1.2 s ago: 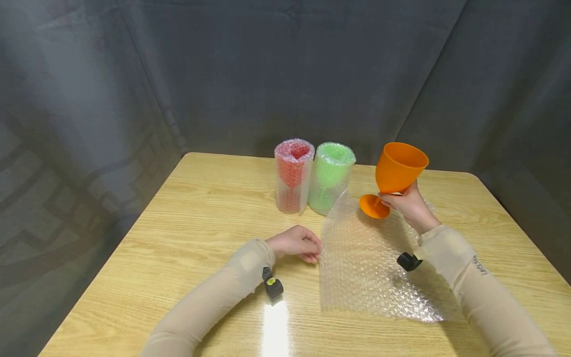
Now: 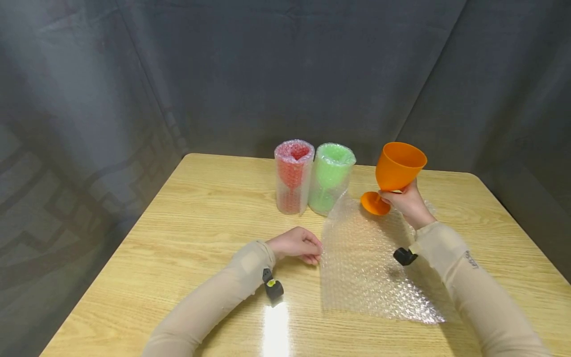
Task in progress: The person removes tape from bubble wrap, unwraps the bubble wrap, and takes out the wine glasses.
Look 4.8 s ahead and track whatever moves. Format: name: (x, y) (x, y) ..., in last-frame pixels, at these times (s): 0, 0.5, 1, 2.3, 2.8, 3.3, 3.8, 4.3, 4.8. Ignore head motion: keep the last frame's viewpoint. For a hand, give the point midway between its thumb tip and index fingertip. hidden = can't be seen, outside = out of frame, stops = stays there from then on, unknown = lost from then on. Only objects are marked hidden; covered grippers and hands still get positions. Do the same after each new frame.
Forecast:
orange plastic wine glass: (394, 177) (393, 175) (390, 174) (385, 171) stops

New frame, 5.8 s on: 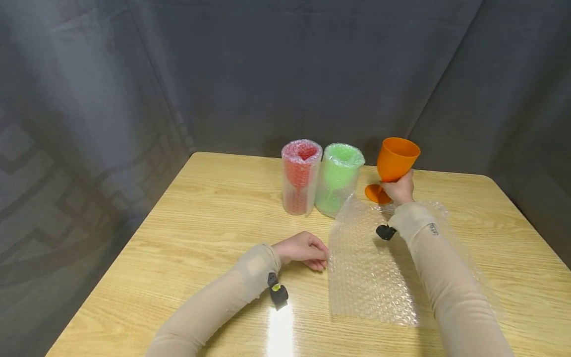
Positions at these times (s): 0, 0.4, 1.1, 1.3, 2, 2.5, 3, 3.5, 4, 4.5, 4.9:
green plastic wine glass: (338, 178) (338, 178) (338, 178) (338, 178) (338, 178) (338, 178) (342, 180) (351, 184) (339, 212) (332, 221) (328, 222)
clear bubble wrap sheet: (396, 262) (396, 261) (399, 261) (402, 262) (421, 267) (425, 268) (426, 267) (436, 267) stops
clear bubble wrap sheet: (337, 183) (337, 183) (337, 183) (337, 183) (337, 183) (337, 183) (341, 184) (351, 188) (339, 216) (332, 225) (328, 225)
left hand: (333, 262) (333, 262) (339, 245) (342, 244) (356, 253) (359, 256) (359, 257) (330, 204) (329, 193) (328, 200) (327, 199)
right hand: (398, 176) (398, 175) (398, 177) (397, 178) (381, 172) (355, 168) (360, 171) (376, 170) (360, 190) (358, 194) (356, 196)

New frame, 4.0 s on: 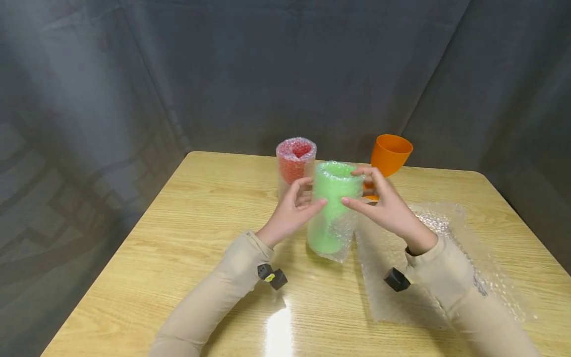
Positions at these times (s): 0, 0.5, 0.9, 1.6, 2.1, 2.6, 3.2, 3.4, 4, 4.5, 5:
green plastic wine glass: (334, 209) (326, 218) (322, 218) (324, 221) (324, 223) (325, 223) (329, 226) stops
clear bubble wrap sheet: (334, 213) (326, 222) (322, 221) (324, 223) (324, 225) (325, 225) (329, 228) stops
left hand: (323, 190) (322, 197) (321, 196) (328, 199) (330, 203) (329, 204) (335, 210) stops
right hand: (353, 186) (352, 191) (349, 192) (347, 201) (348, 206) (347, 194) (340, 204) (338, 207) (343, 202) (352, 181) (354, 176)

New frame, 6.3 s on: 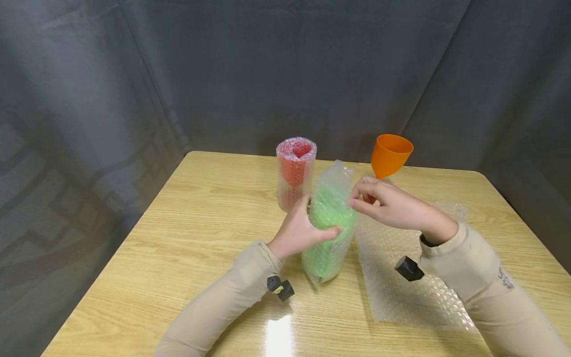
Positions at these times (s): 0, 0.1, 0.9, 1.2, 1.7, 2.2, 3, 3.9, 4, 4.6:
left hand: (335, 213) (333, 212) (333, 209) (332, 208) (335, 208) (338, 212) (336, 200) (336, 209) stops
right hand: (354, 208) (356, 199) (356, 196) (365, 194) (365, 182) (364, 186) (344, 211) (342, 204) stops

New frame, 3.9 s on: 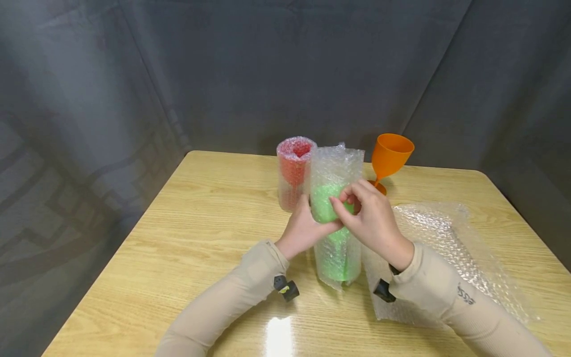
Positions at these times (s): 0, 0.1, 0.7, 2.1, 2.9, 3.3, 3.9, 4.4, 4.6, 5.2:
green plastic wine glass: (336, 230) (336, 230) (335, 230) (344, 236) (358, 237) (358, 238) (356, 243) stops
clear bubble wrap sheet: (337, 219) (337, 219) (335, 219) (343, 225) (353, 230) (356, 233) (357, 240) (358, 246) stops
left hand: (336, 209) (336, 209) (334, 209) (343, 209) (334, 212) (331, 214) (325, 218) (319, 223) (316, 223) (305, 224)
right hand: (342, 204) (343, 204) (341, 204) (371, 196) (397, 203) (408, 204) (405, 209) (403, 222) (402, 226) (404, 229)

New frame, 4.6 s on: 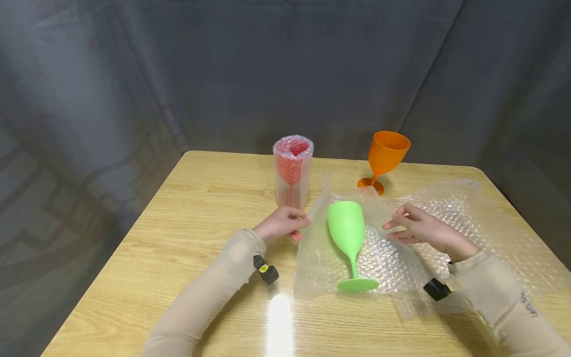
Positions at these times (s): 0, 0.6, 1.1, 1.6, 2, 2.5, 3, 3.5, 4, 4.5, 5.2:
green plastic wine glass: (349, 240) (350, 241) (350, 241) (350, 241) (349, 241) (348, 241) (349, 241) (347, 239) (354, 230) (360, 222) (364, 216)
left hand: (313, 221) (303, 222) (299, 226) stops
right hand: (398, 223) (401, 226) (398, 231) (370, 242) (359, 251) (353, 254) (352, 252) (351, 250) (354, 242) (356, 235) (360, 229)

